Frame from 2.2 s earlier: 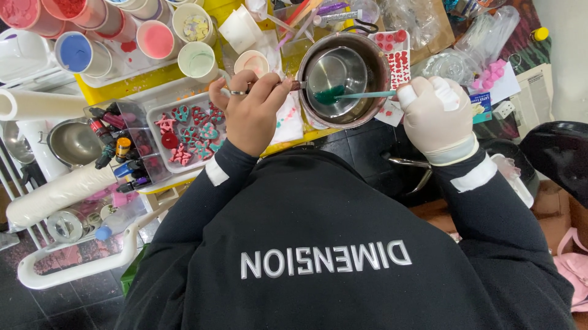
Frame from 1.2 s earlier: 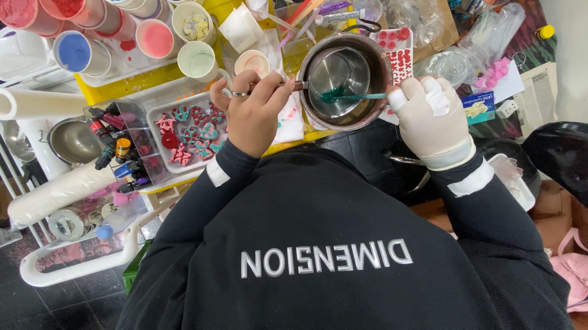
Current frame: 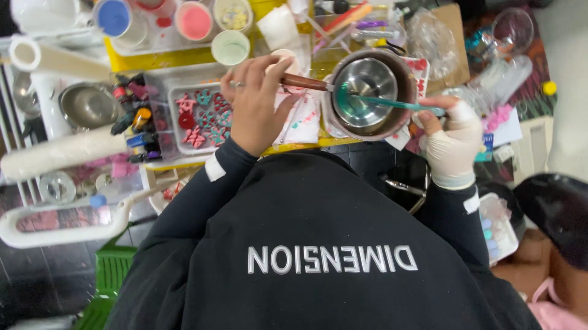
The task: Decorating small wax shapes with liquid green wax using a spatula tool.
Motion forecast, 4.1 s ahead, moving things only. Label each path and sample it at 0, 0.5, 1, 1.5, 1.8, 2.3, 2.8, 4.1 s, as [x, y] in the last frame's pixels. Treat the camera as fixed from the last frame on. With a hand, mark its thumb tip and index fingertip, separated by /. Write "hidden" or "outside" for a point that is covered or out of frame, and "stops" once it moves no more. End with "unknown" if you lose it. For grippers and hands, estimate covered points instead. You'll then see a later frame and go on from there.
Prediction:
teal-stained plastic pipette: [397, 105] [399, 93] [404, 97] [407, 97] [407, 96] [411, 97] [406, 99] [413, 101]
round red wax shape: [186, 120] [186, 120] hidden hidden hidden [186, 114] [240, 119] [314, 130]
left hand: [296, 99]/[289, 65] [184, 134]/[167, 124] [197, 123]/[180, 117] [190, 116]/[188, 116] [191, 116]/[190, 117] [199, 120]/[177, 114] [240, 135]/[237, 103] [313, 149]/[316, 119]
right hand: [417, 111]/[424, 102] [421, 91]/[425, 90] [429, 98]/[433, 94] [432, 95]/[436, 94] [432, 94]/[435, 94] [433, 94]/[437, 91] [428, 98]/[430, 97] [434, 108]/[444, 101]

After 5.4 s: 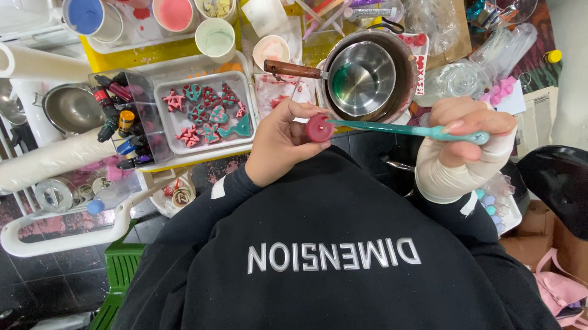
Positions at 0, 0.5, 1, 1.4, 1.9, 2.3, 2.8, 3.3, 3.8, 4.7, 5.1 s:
teal-stained plastic pipette: [404, 130] [401, 131] [399, 130] [421, 135] [404, 138] [403, 137] [403, 137] [392, 142] [393, 141] [389, 133] [383, 129]
round red wax shape: [319, 128] [318, 129] [319, 129] [317, 127] [317, 127] [317, 127] [317, 126] stops
left hand: [324, 145]/[314, 115] [323, 146]/[313, 117] [324, 147]/[315, 117] [323, 145]/[312, 116] [325, 142]/[311, 115] [324, 143]/[312, 115] [324, 143]/[310, 114] [320, 134]/[304, 107] [323, 136]/[306, 108] stops
right hand: [462, 158]/[463, 128] [452, 156]/[452, 128] [451, 156]/[453, 129] [479, 171]/[482, 139] [456, 166]/[458, 138] [453, 165]/[456, 138] [456, 163]/[457, 137] [440, 172]/[439, 144] [441, 170]/[439, 142] [439, 163]/[440, 133] [429, 156]/[430, 129]

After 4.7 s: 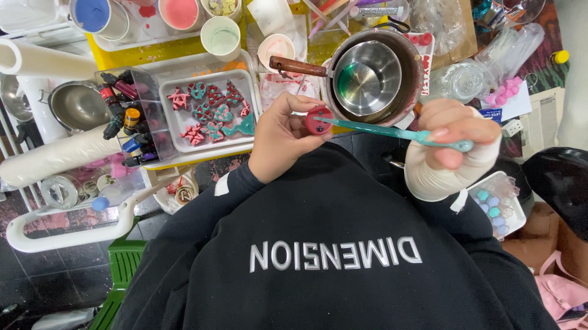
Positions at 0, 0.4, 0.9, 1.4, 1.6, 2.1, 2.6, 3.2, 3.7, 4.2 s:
teal-stained plastic pipette: [393, 133] [387, 128] [387, 129] [404, 137] [404, 137] [414, 133] [401, 124] [402, 124] [410, 136] [385, 138]
right hand: [444, 164]/[446, 133] [433, 156]/[435, 128] [433, 157]/[435, 129] [456, 165]/[457, 137] [454, 163]/[455, 138] [466, 167]/[469, 137] [450, 152]/[454, 125] [451, 152]/[454, 124] [459, 165]/[463, 141] [432, 164]/[432, 139]

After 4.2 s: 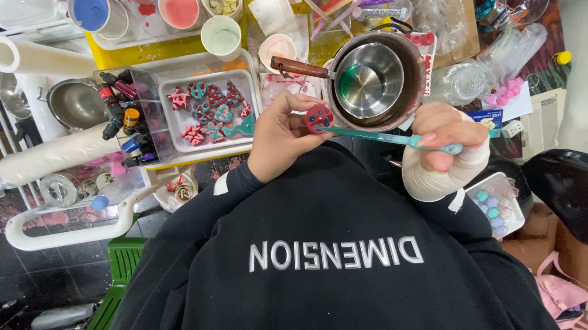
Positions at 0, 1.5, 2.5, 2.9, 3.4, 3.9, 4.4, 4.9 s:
teal-stained plastic pipette: [388, 138] [405, 127] [409, 131] [411, 131] [390, 142] [380, 140] [398, 144] [398, 142]
right hand: [435, 165]/[435, 140] [461, 161]/[466, 133] [461, 161]/[463, 132] [466, 165]/[470, 136] [439, 172]/[439, 145] [424, 167]/[425, 139] [451, 172]/[453, 147] [446, 171]/[447, 145]

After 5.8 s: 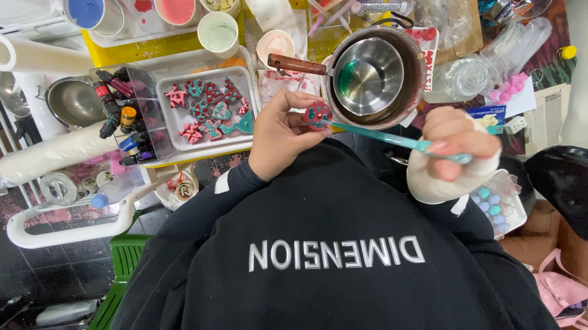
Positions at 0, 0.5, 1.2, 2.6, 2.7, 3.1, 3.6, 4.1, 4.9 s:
teal-stained plastic pipette: [395, 140] [383, 145] [393, 146] [441, 112] [434, 123] [372, 141] stops
round red wax shape: [318, 116] [318, 115] [319, 116] [258, 127] [267, 123] [290, 119] [298, 115] stops
left hand: [326, 132]/[310, 105] [326, 131]/[308, 106] [327, 131]/[310, 104] [273, 135]/[252, 117] [283, 132]/[260, 114] [305, 130]/[275, 100] [310, 132]/[283, 98] [312, 130]/[284, 99] [311, 132]/[289, 98]
right hand: [434, 165]/[444, 147] [414, 187]/[419, 154] [434, 189]/[438, 156] [490, 133]/[496, 114] [491, 144]/[499, 123] [427, 164]/[426, 139] stops

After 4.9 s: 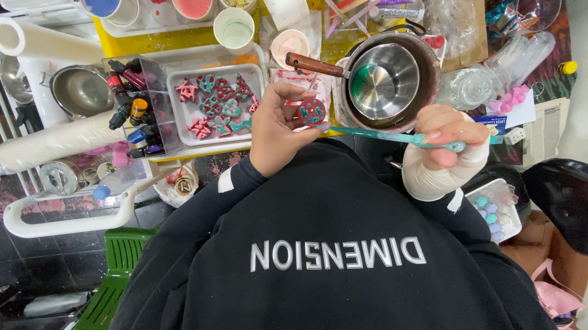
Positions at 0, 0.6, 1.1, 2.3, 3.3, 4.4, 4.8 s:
teal-stained plastic pipette: [388, 137] [388, 136] [421, 134] [426, 97] [410, 102] [378, 102] [378, 102]
round red wax shape: [312, 112] [313, 113] [311, 114] [307, 119] [308, 118] [306, 119] [296, 129]
left hand: [321, 129]/[301, 94] [323, 130]/[302, 92] [324, 130]/[302, 93] [317, 135]/[303, 84] [318, 133]/[297, 78] [318, 138]/[293, 77] [310, 149]/[289, 95]
right hand: [441, 161]/[439, 138] [435, 160]/[436, 139] [479, 169]/[478, 143] [452, 105]/[450, 99] [417, 110]/[438, 113] [379, 133]/[407, 103] [357, 144]/[375, 133]

